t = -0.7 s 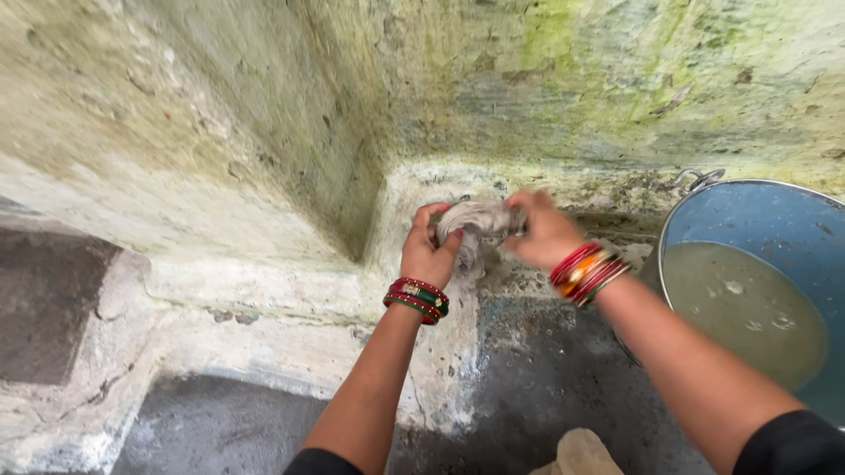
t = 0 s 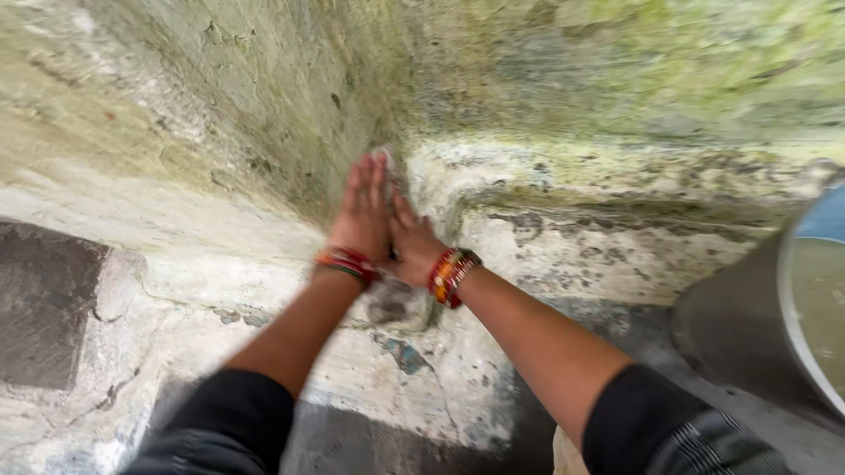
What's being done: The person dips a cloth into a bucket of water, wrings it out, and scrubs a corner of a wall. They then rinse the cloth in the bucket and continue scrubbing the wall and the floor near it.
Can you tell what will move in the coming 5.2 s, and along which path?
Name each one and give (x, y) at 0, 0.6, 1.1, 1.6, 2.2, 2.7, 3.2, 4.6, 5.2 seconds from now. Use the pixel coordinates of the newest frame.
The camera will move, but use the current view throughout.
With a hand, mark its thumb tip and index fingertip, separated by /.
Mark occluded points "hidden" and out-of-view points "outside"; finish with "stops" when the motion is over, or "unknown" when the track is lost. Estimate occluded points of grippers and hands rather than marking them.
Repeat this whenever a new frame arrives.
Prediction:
grey wet cloth: (388, 237) (396, 261) (376, 249) (370, 225) (362, 203) (355, 182) (383, 219) (306, 71) (403, 134)
left hand: (386, 227)/(385, 185) (400, 276)/(395, 264) (367, 255)/(368, 196) (377, 260)/(372, 220) (354, 243)/(351, 220) (381, 233)/(370, 202) (402, 220)/(391, 187) (341, 61)/(336, 48) (409, 167)/(393, 124)
right hand: (376, 265)/(375, 201) (402, 314)/(402, 261) (356, 248)/(358, 207) (384, 276)/(374, 207) (359, 274)/(358, 198) (380, 278)/(376, 199) (402, 281)/(400, 208) (365, 116)/(362, 25) (424, 189)/(398, 130)

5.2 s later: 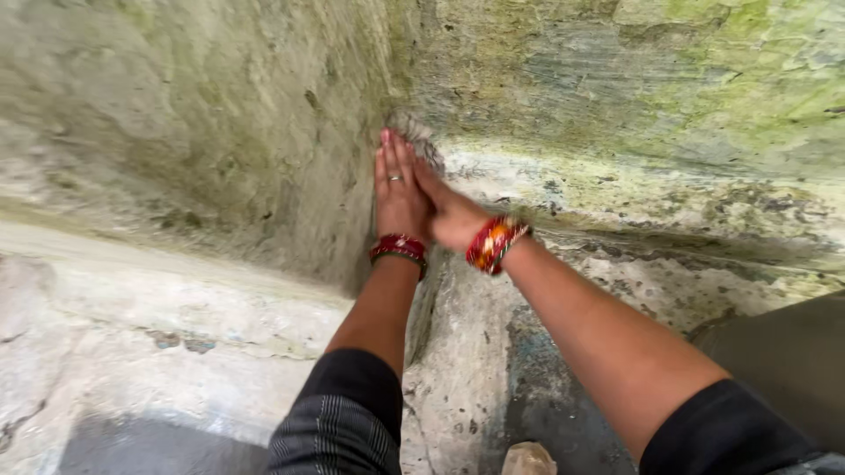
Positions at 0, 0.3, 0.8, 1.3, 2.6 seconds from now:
grey wet cloth: (415, 152) (413, 204) (341, 87) (364, 107) (377, 92)
left hand: (416, 189)/(402, 137) (422, 224)/(411, 187) (400, 133)/(403, 93) (401, 132)/(393, 80) (409, 137)/(394, 86)
right hand: (436, 220)/(411, 148) (445, 279)/(431, 213) (399, 193)/(403, 116) (452, 214)/(429, 158) (393, 184)/(397, 119)

